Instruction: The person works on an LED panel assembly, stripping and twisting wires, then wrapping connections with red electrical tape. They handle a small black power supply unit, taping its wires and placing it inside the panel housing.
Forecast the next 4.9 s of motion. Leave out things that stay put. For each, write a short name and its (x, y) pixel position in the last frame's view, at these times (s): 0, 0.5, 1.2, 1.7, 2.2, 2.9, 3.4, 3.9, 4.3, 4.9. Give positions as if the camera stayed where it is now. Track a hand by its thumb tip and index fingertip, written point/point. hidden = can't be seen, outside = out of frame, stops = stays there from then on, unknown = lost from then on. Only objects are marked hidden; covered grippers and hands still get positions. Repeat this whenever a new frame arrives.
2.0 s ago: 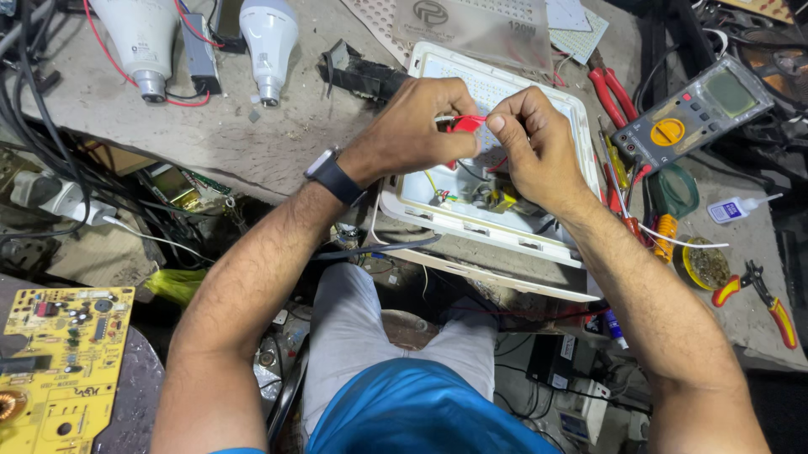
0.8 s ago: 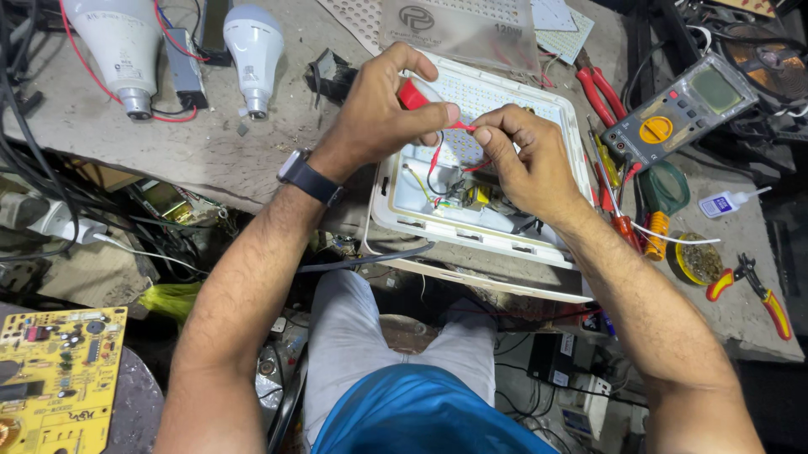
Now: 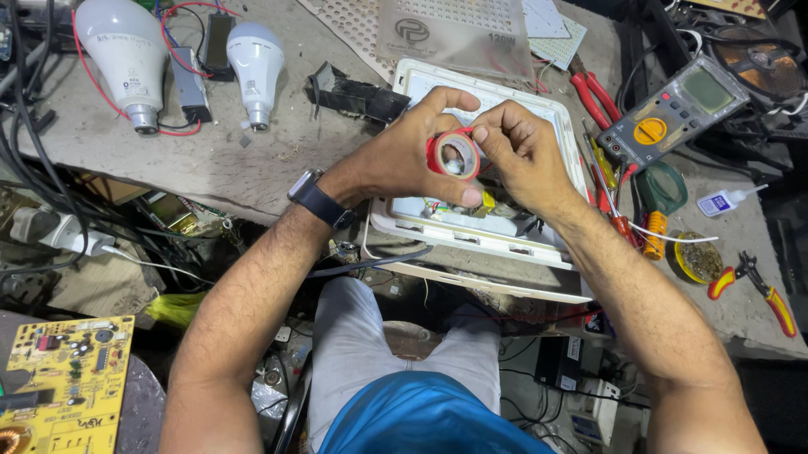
red electrical tape roll: (454, 156) (458, 154) (454, 127) (458, 155) (470, 144) (463, 105) (472, 138) (476, 147) (476, 154) (483, 123)
red wire: (466, 129) (463, 136) (458, 147) (468, 135) (472, 133) (469, 134) (486, 168) (478, 135) (484, 137) (495, 186)
left hand: (475, 204)/(477, 110) (474, 201)/(464, 82) (466, 95)/(456, 107) (479, 200)/(466, 158) (488, 113)/(457, 123) (474, 109)/(459, 95) (462, 137)/(453, 138) (454, 145)/(448, 138) (455, 131)/(453, 135) (465, 150)/(458, 148)
right hand: (479, 130)/(475, 134) (471, 141)/(469, 138) (466, 149)/(461, 159) (478, 131)/(474, 141) (477, 131)/(477, 141) (476, 130)/(473, 140) (481, 125)/(473, 141) (460, 168)/(455, 146) (464, 182)/(473, 153) (470, 114)/(494, 82)

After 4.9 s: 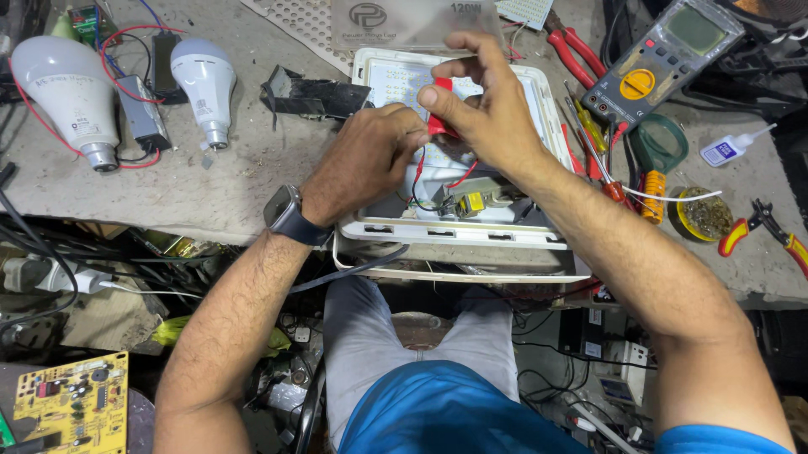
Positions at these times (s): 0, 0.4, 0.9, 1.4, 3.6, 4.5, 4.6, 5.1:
red electrical tape roll: (442, 106) (429, 100) (441, 114) (443, 135) (747, 198) stops
red wire: (465, 170) (444, 125) (449, 127) (450, 136) (436, 128) (431, 125) (435, 129) (432, 117)
left hand: (427, 138)/(420, 136) (426, 128)/(416, 131) (420, 132)/(419, 115) (421, 132)/(413, 120) (421, 151)/(419, 117) (421, 134)/(415, 131) (422, 132)/(418, 129) (407, 109)/(404, 110)
right hand: (428, 98)/(451, 58) (428, 154)/(426, 68) (432, 148)/(454, 73) (432, 174)/(425, 93) (683, 145)/(708, 133) (438, 131)/(451, 128) (447, 144)/(457, 134) (503, 201)/(514, 170)

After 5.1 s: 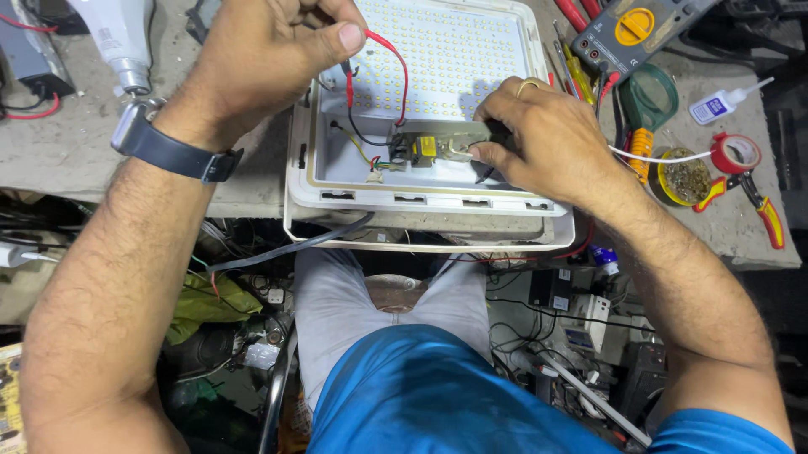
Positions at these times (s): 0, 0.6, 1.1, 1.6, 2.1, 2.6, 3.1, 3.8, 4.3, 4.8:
power supply circuit board with wires: (442, 148) (523, 149) (534, 183) (438, 142) (418, 139) (425, 89) outside (376, 33) (363, 91) (348, 122)
black power supply casing: (203, 18) (203, 18) (203, 18) (203, 18) (203, 18) (203, 18) (203, 18) (248, 23) (246, 81) (253, 138)
red wire: (393, 50) (416, 48) stops
left hand: (359, 37)/(356, 38) (497, 195)/(509, 118) (477, 214)/(514, 164) (413, 232)/(403, 125) (370, 156)/(351, 123) (401, 34)/(374, 22) unknown
right hand: (475, 156)/(489, 120) (524, 107)/(525, 113) (516, 228)/(501, 106) (445, 126)/(455, 74) (420, 160)/(444, 91) (467, 128)/(435, 69) (509, 60)/(479, 10) (389, 105)/(400, 11) (381, 143)/(360, 56) (381, 159)/(349, 77)

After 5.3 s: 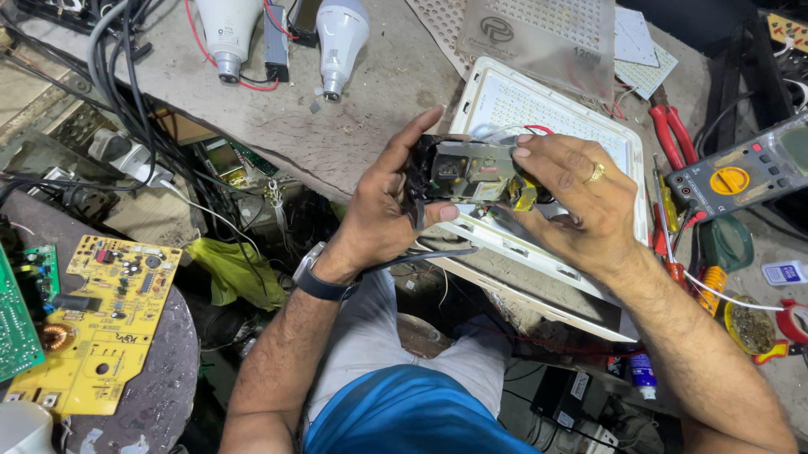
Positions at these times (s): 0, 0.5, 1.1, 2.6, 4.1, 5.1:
power supply circuit board with wires: (480, 173) (464, 175) (449, 141) (453, 81) (479, 90) (502, 131)
black power supply casing: (422, 166) (423, 163) (407, 137) hidden (451, 73) (480, 115)
red wire: (538, 129) (538, 129) (538, 129) (495, 179) (499, 196) (535, 233)
left hand: (458, 215)/(428, 108) (466, 214)/(446, 111) (427, 154)/(421, 73) (474, 105)/(477, 71) (505, 132)/(484, 67) (511, 190)/(469, 39)
right hand: (507, 201)/(519, 154) (492, 210)/(505, 152) (508, 170)/(493, 129) (491, 161)/(502, 140) (508, 158)/(525, 154) (525, 85)/(524, 66)

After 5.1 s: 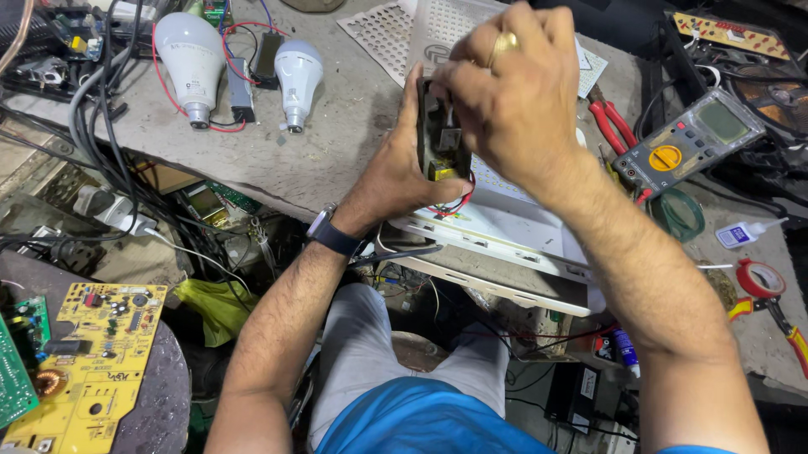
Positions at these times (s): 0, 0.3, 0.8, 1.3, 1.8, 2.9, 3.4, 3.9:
power supply circuit board with wires: (443, 136) (442, 118) (452, 142) (457, 144) (465, 160) (471, 157) (471, 158) (470, 164)
black power supply casing: (425, 126) (422, 125) (435, 131) (440, 133) (446, 146) (457, 145) (458, 144) (453, 153)
left hand: (464, 188)/(406, 64) (461, 177)/(406, 63) (470, 196)/(423, 66) (470, 195)/(434, 66) (467, 212)/(461, 85) (465, 210)/(471, 97) (467, 208)/(470, 88) (468, 217)/(468, 93)
right hand: (451, 93)/(444, 78) (447, 157)/(446, 129) (483, 114)/(496, 103) (479, 124)/(499, 88) (497, 59)/(498, 80) (515, 109)/(522, 98) (512, 147)/(556, 112) (468, 96)/(506, 65)

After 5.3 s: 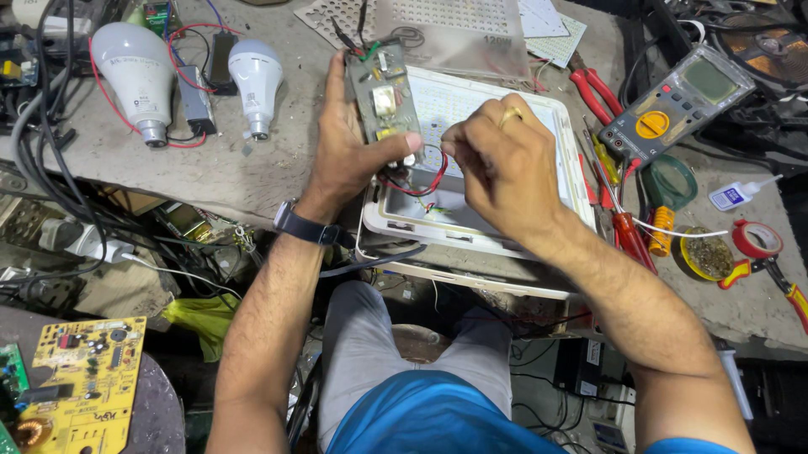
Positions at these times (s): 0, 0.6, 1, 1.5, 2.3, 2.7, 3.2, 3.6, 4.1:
red electrical tape roll: (756, 238) (757, 243) (757, 245) (749, 150) (495, 78) (493, 44) (443, 114) (445, 124) (497, 109)
power supply circuit board with wires: (385, 101) (378, 148) (374, 149) (413, 125) (397, 122) (398, 127) (389, 117) (393, 116) (397, 139)
black power supply casing: (353, 91) (367, 103) (377, 111) (389, 122) (369, 121) (372, 126) (367, 117) (371, 110) (403, 107)
left hand: (416, 143)/(352, 47) (391, 188)/(389, 163) (396, 188)/(385, 151) (432, 184)/(402, 57) (421, 172)/(367, 51) (419, 179)/(378, 60) (417, 167)/(363, 53) (402, 112)/(376, 58) (415, 144)/(369, 66)
right hand: (450, 140)/(458, 139) (706, 216)/(713, 214) (748, 267)/(764, 250) (705, 183)/(741, 158) (452, 82)/(473, 56) (451, 65)/(457, 57) (425, 152)/(420, 134) (433, 168)/(422, 153) (523, 119)/(522, 79)

